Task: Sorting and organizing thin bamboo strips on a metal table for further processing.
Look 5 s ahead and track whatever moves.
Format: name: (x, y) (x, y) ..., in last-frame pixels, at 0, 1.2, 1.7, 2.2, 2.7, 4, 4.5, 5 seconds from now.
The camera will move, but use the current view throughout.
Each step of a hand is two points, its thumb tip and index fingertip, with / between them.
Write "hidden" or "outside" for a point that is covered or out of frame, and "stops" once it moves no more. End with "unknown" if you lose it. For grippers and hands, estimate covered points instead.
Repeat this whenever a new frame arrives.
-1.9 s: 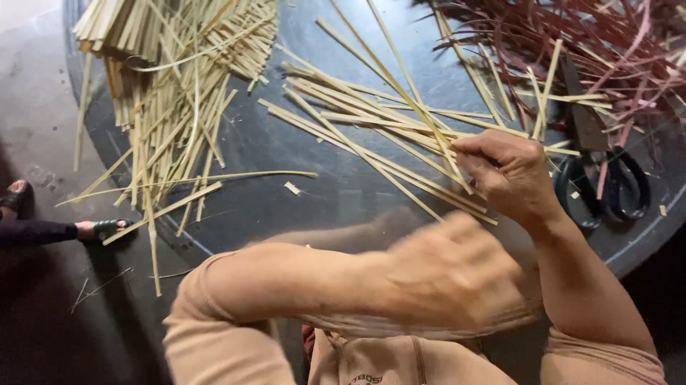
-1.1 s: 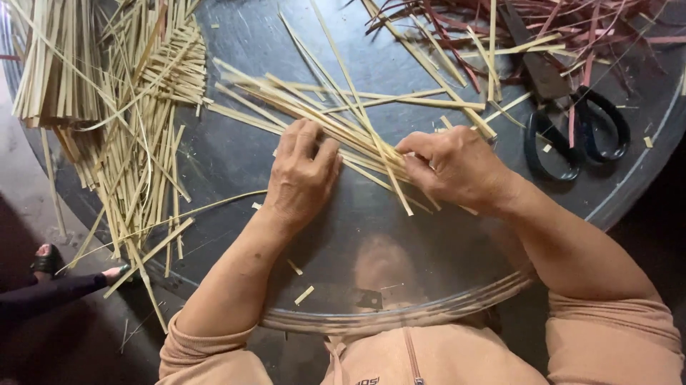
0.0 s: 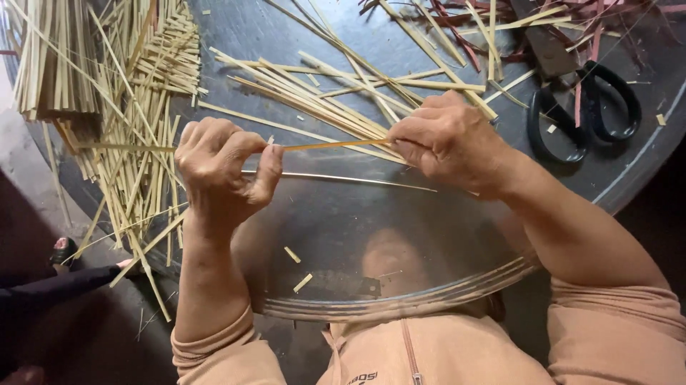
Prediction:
yellow bamboo strip: (257, 149) (254, 182) (294, 209) (269, 179) (277, 176) (309, 175) (311, 167) (330, 115)
left hand: (275, 141)/(263, 155) (365, 161)/(363, 159) (386, 186)/(390, 155) (360, 168)/(371, 151) (374, 168)/(371, 167) (383, 202)/(374, 202) (388, 198)/(383, 194) (398, 199)/(377, 177)
right hand: (391, 143)/(392, 147) (390, 139)/(388, 149) (396, 140)/(395, 156) (394, 152)/(404, 168) (410, 161)/(411, 165) (414, 206)/(407, 209) (408, 201)/(403, 208) (398, 182)/(391, 186)

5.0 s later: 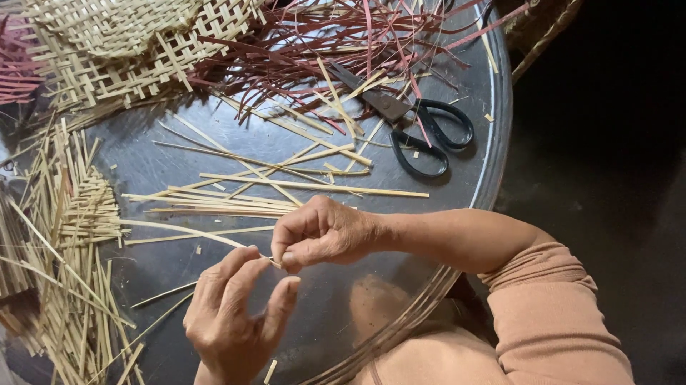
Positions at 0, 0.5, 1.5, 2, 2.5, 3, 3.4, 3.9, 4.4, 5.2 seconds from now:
yellow bamboo strip: (204, 234) (205, 226) (201, 244) (219, 244) (211, 266) (232, 254) (237, 255) (235, 250) (226, 249) (245, 236)
left hand: (288, 276)/(265, 265) (266, 267)/(270, 266) (273, 273)/(273, 277) (302, 274)/(274, 252) (218, 306)/(212, 295) (256, 285)/(251, 280) (265, 283)/(261, 276) (277, 300)/(269, 291) (284, 281)/(265, 250) (210, 233)/(216, 226)
right hand: (283, 261)/(281, 266) (280, 264)/(279, 268) (283, 266)/(276, 268) (284, 261)/(274, 267) (284, 271)/(274, 270) (401, 98)/(479, 53) (302, 198)/(297, 188) (281, 274)/(265, 272) (279, 269)/(265, 269) (296, 244)/(278, 240)

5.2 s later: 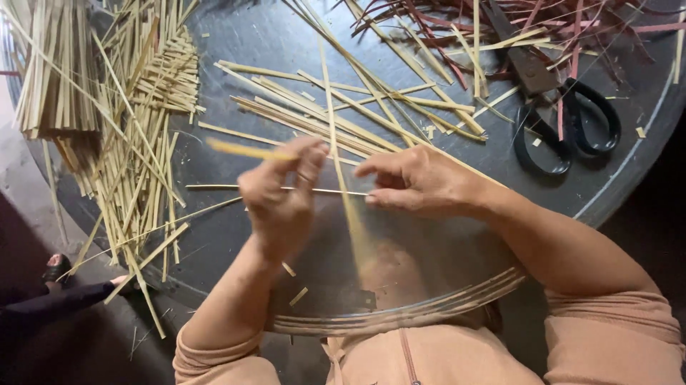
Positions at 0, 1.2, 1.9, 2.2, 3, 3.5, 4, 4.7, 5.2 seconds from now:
yellow bamboo strip: (337, 163) (367, 200) (373, 202) (372, 204) (371, 208) (386, 218) (519, 98) (610, 92) (623, 42)
thin split bamboo sliver: (268, 154) (297, 237) (173, 143) (224, 103) (184, 114) (84, 116) hidden hidden (428, 143)
left hand: (315, 145)/(321, 140) (370, 198)/(365, 187) (334, 172)/(324, 166) (339, 176)/(343, 168) (229, 131)/(247, 139) (127, 129)/(150, 132) (283, 131)/(298, 116) (326, 200)/(310, 177) (338, 202)/(335, 185)
right hand: (377, 190)/(358, 179) (359, 191)/(345, 184) (371, 200)/(346, 195) (370, 203)/(345, 200) (376, 208)/(352, 203) (381, 212)/(363, 216) (484, 104)/(465, 92) (543, 16)/outside (367, 142)/(359, 120)

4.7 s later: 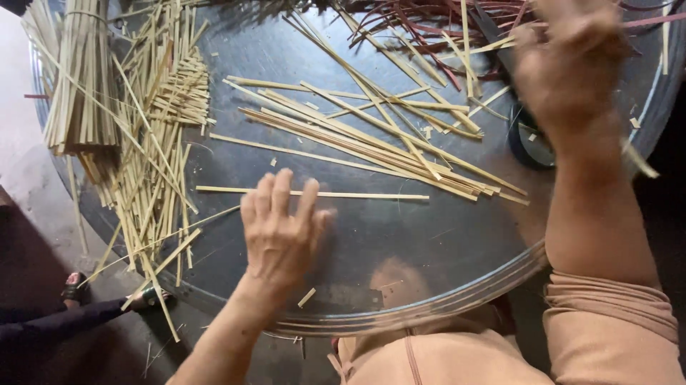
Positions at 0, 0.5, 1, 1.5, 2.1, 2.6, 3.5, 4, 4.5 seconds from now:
yellow bamboo strip: (584, 86) (571, 31) stops
thin pale bamboo strip: (313, 194) (313, 194) (322, 192) (291, 185) (288, 198) (315, 186) (288, 167) (267, 175) (258, 184)
thin split bamboo sliver: hidden (422, 145) (410, 145) (401, 133) (408, 128) stops
left hand: (326, 203)/(310, 181) (339, 206)/(335, 189) (334, 195)/(335, 194) (305, 184)/(296, 187) (285, 193)/(268, 208) (315, 186)/(301, 194) (302, 162)/(289, 171) (335, 148)/(327, 157) (338, 153)/(330, 157)
right hand: (521, 21)/(529, 1) (364, 147)/(355, 126) (360, 190)/(362, 188) (386, 163)/(386, 166) (391, 181)/(401, 184) (388, 165)/(391, 167) (374, 153)/(376, 153) (399, 123)/(394, 125) (391, 142)/(392, 150)

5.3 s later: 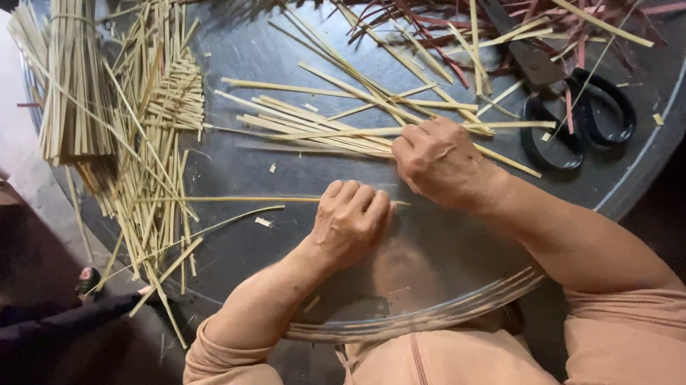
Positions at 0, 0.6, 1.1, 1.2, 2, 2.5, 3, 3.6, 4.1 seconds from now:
bunch of thin bamboo strips: (343, 137) (334, 135) (333, 139) (334, 138) (358, 143) (358, 143) (370, 120) (371, 130) (371, 130)
thin pale bamboo strip: (273, 199) (304, 186) (306, 178) (306, 178) (306, 178) (278, 195) (298, 201) (295, 202) (283, 198)
thin split bamboo sliver: (413, 129) (413, 129) (413, 129) (413, 129) (413, 129) (413, 129) (427, 113) stops
thin pale bamboo strip: hidden hidden (255, 94) (254, 100) (246, 145) (266, 154) (337, 144) (292, 149) (313, 198)
left hand: (389, 200)/(376, 208) (397, 217)/(386, 214) (346, 179)/(349, 165) (333, 167)/(333, 145) (270, 146)/(262, 132) (302, 209)/(248, 167) (315, 203)/(296, 175) (318, 202)/(302, 180) (318, 204)/(304, 174)
right hand: (399, 157)/(413, 158) (386, 161)/(384, 161) (386, 153)/(386, 155) (387, 160)/(385, 161) (384, 197)/(382, 182) (366, 233)/(334, 217) (365, 184)/(350, 154) (367, 195)/(349, 187) (367, 248)/(352, 233)

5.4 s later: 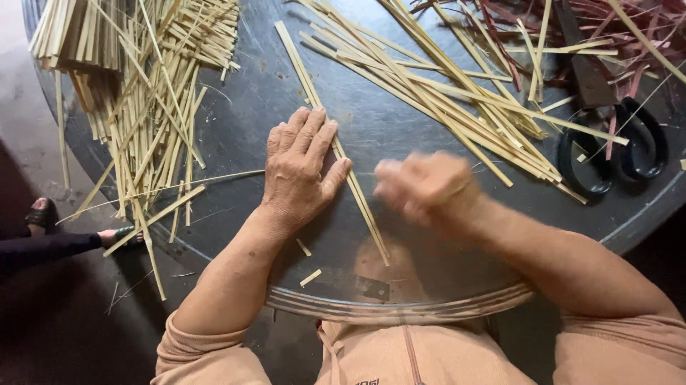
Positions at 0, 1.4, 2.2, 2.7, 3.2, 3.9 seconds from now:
thin pale bamboo strip: hidden (389, 129) (351, 146) (349, 141) stops
left hand: (346, 162)/(334, 126) (346, 164)/(334, 132) (350, 165)/(348, 135) (349, 164)/(349, 132) (350, 162)/(346, 130) (349, 162)/(343, 130)
right hand: (385, 189)/(378, 173) (419, 149)/(402, 136) (383, 185)/(372, 175) (378, 188)/(365, 173) (401, 160)/(390, 140) (437, 137)/(427, 130)

